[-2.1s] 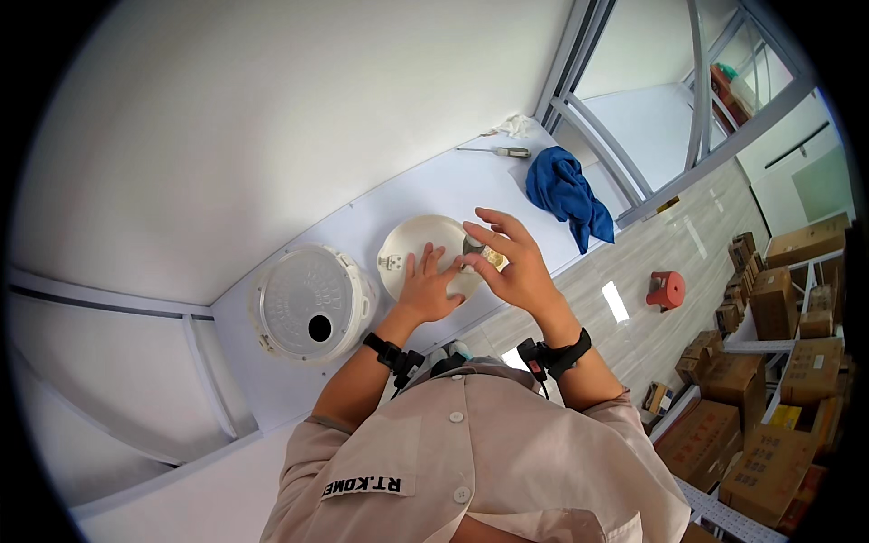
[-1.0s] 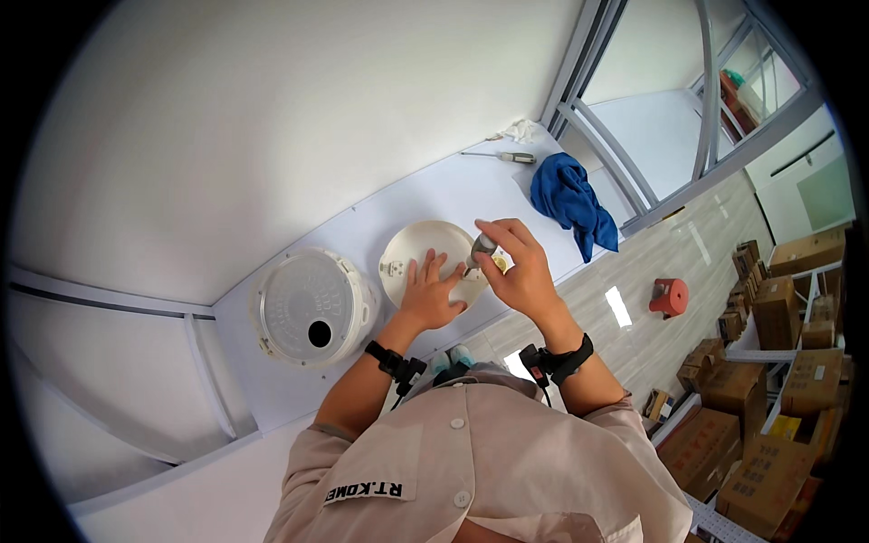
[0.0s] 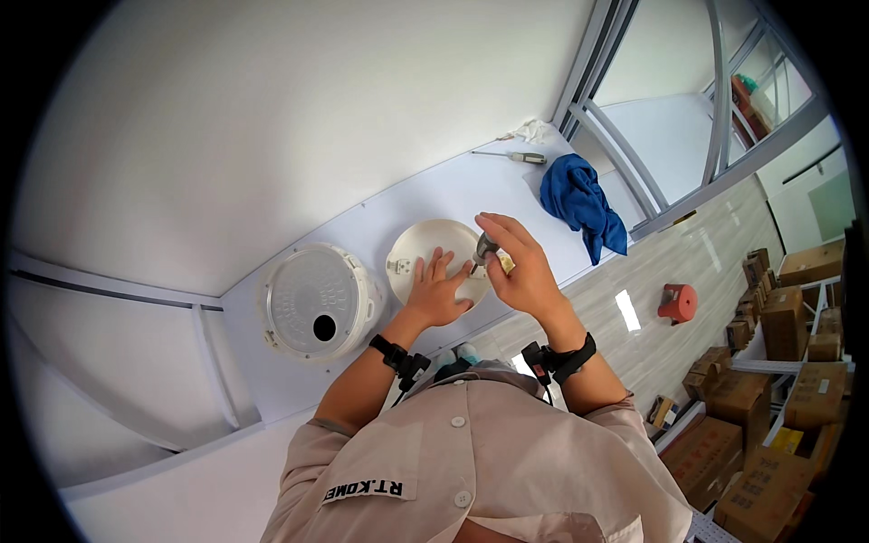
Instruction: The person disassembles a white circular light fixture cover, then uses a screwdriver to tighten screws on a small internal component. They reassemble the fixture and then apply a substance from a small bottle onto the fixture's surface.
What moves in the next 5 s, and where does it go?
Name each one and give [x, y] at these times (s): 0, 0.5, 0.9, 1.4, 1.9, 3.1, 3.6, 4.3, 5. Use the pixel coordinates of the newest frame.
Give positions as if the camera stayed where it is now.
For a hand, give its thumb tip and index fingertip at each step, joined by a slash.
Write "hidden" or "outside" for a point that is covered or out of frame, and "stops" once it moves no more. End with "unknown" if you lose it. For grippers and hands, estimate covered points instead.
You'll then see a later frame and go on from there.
grey-handled screwdriver: [485, 248] [478, 252] [482, 249] [479, 242] [485, 238] [505, 234] [536, 238] [468, 263] [464, 267]
right hand: [483, 255]/[475, 222] [487, 252]/[472, 226] [489, 249]/[478, 220] [479, 250]/[472, 215] [480, 249]/[485, 201] [505, 233]/[528, 196] [525, 236]/[538, 199] [462, 274]/[461, 252] [458, 275]/[459, 258]

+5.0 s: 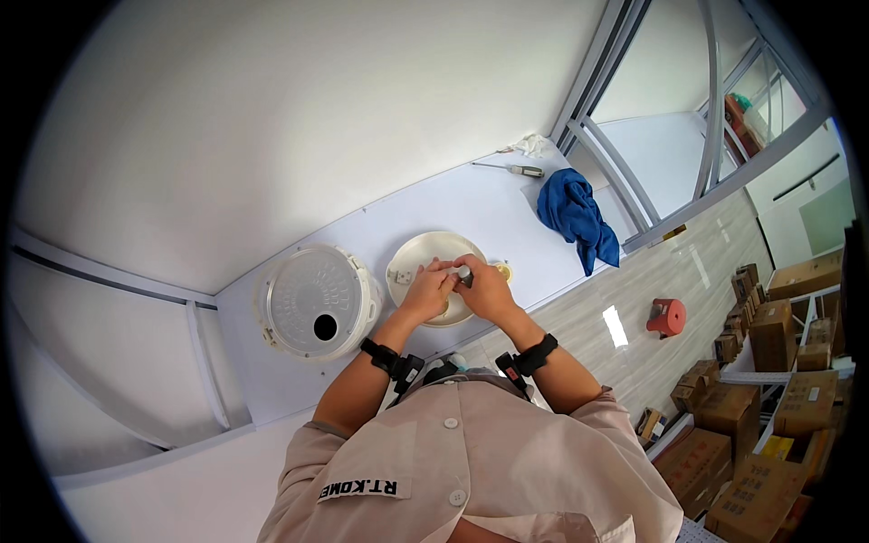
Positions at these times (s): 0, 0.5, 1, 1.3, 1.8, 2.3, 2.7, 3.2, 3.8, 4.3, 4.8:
grey-handled screwdriver: [462, 274] [521, 246] [517, 257] [517, 256] [518, 243] [509, 234] [498, 238] stops
left hand: [452, 277]/[456, 286] [465, 300]/[458, 284] [459, 317]/[460, 285] [449, 315]/[464, 287] [450, 292]/[455, 293] [462, 301]/[442, 256] [457, 314]/[458, 259] [450, 319]/[465, 267] stops
right hand: [455, 283]/[457, 266] [510, 250]/[516, 236] [515, 265]/[516, 250] [515, 263]/[517, 248] [507, 248]/[512, 220] [492, 244]/[513, 200] [486, 248]/[500, 218] stops

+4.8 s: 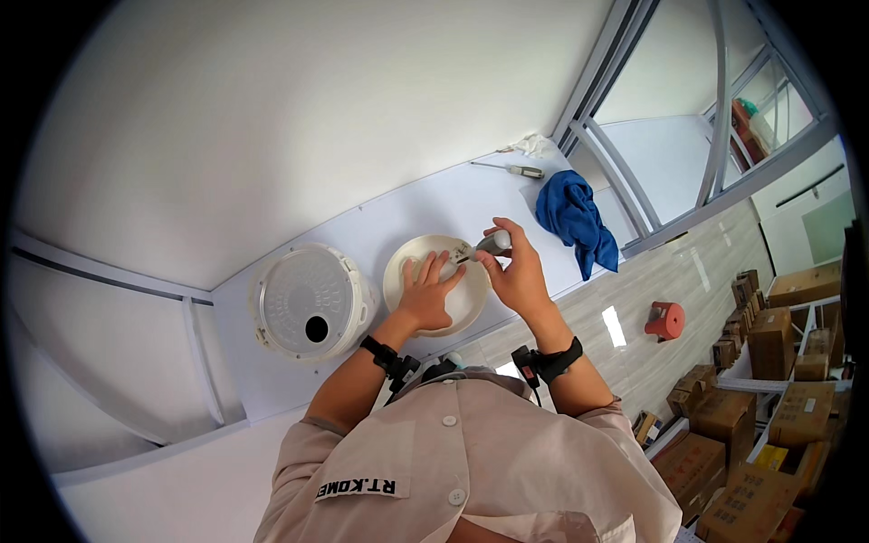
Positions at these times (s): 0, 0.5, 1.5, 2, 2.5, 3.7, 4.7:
grey-handled screwdriver: [489, 246] [459, 242] [463, 235] [460, 249] [469, 243] [470, 249] [477, 262]
left hand: [442, 319]/[462, 268] [442, 315]/[461, 271] [440, 315]/[458, 272] [440, 314]/[457, 271] [439, 314]/[462, 270] [442, 302]/[448, 259] [463, 276]/[459, 269]
right hand: [475, 256]/[492, 222] [452, 252]/[452, 215] [463, 244]/[454, 210] [462, 260]/[451, 229] [464, 247]/[465, 215] [472, 255]/[471, 223] [480, 266]/[476, 234]

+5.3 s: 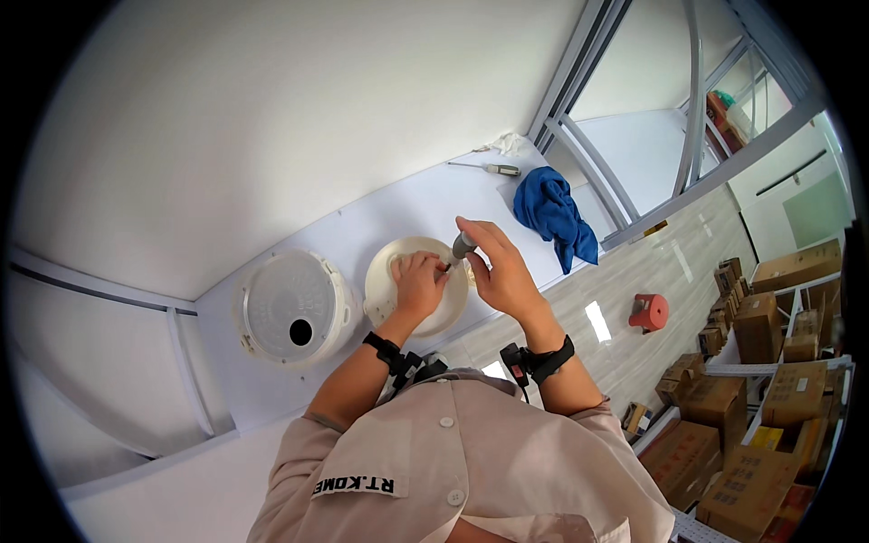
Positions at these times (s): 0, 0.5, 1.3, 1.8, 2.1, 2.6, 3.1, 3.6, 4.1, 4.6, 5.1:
grey-handled screwdriver: [460, 248] [462, 244] [468, 243] [498, 237] [520, 255] [481, 266] [502, 274] [519, 276] [517, 271] [511, 265] [513, 246]
left hand: [444, 278]/[441, 269] [445, 277]/[441, 271] [445, 278]/[442, 270] [443, 274]/[439, 268] [443, 272]/[439, 267] [457, 263]/[454, 260] [483, 273]/[480, 274] [508, 291]/[503, 281] [482, 283]/[480, 274] [447, 279]/[446, 269] [441, 277]/[440, 262]
right hand: [467, 257]/[455, 224] [460, 251]/[466, 209] [475, 248]/[476, 214] [501, 239]/[510, 205] [521, 252]/[519, 222] [473, 271]/[472, 255] [493, 281]/[493, 268] [513, 280]/[515, 268] [518, 278]/[515, 267] [511, 269]/[511, 255] [502, 261]/[516, 215]

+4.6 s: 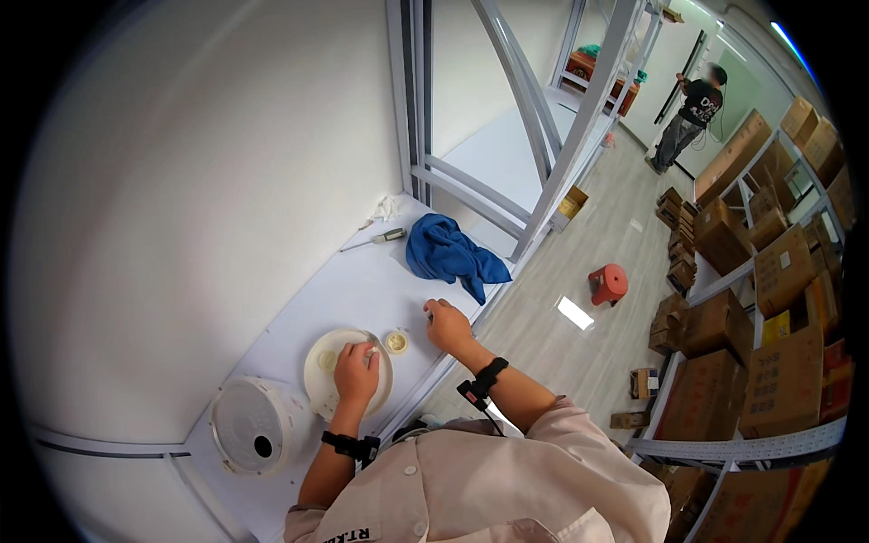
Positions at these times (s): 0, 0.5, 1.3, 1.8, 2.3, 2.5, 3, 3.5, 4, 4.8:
grey-handled screwdriver: [430, 318] [403, 310] [386, 310] [389, 314] [388, 316] [385, 316] [379, 325] [371, 329] [374, 325] [360, 322]
right hand: [432, 321]/[426, 309] [400, 326]/[394, 282] [374, 321]/[382, 297] [374, 325]/[385, 302] [376, 325]/[385, 303] [374, 327]/[382, 302] [369, 338]/[373, 313] [367, 344]/[363, 318] [372, 339]/[359, 314] [355, 334]/[345, 301]

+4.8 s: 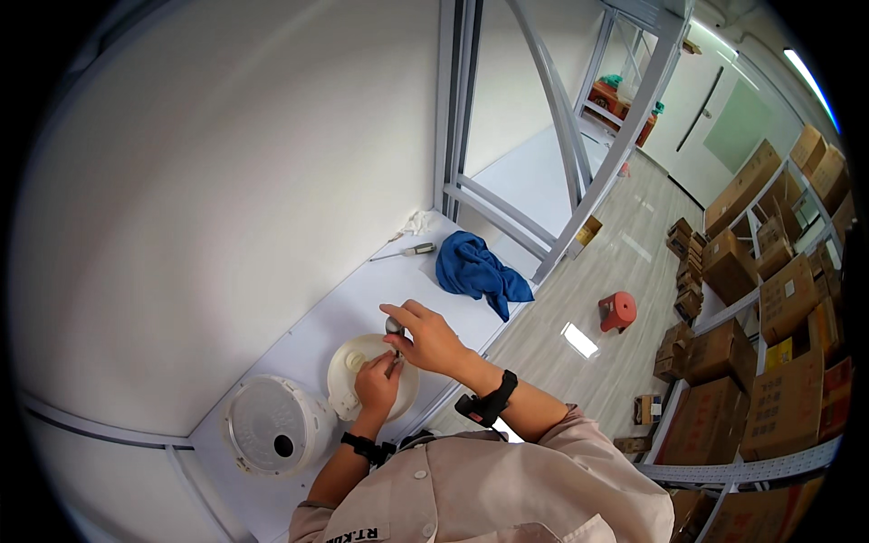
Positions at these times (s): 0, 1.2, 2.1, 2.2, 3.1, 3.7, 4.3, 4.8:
right hand: [388, 340]/[382, 307] [390, 349]/[377, 330] [403, 345]/[388, 323] [401, 346]/[387, 323] [401, 348]/[390, 314] [397, 347]/[387, 320] [407, 334]/[395, 306] [400, 336]/[391, 299]

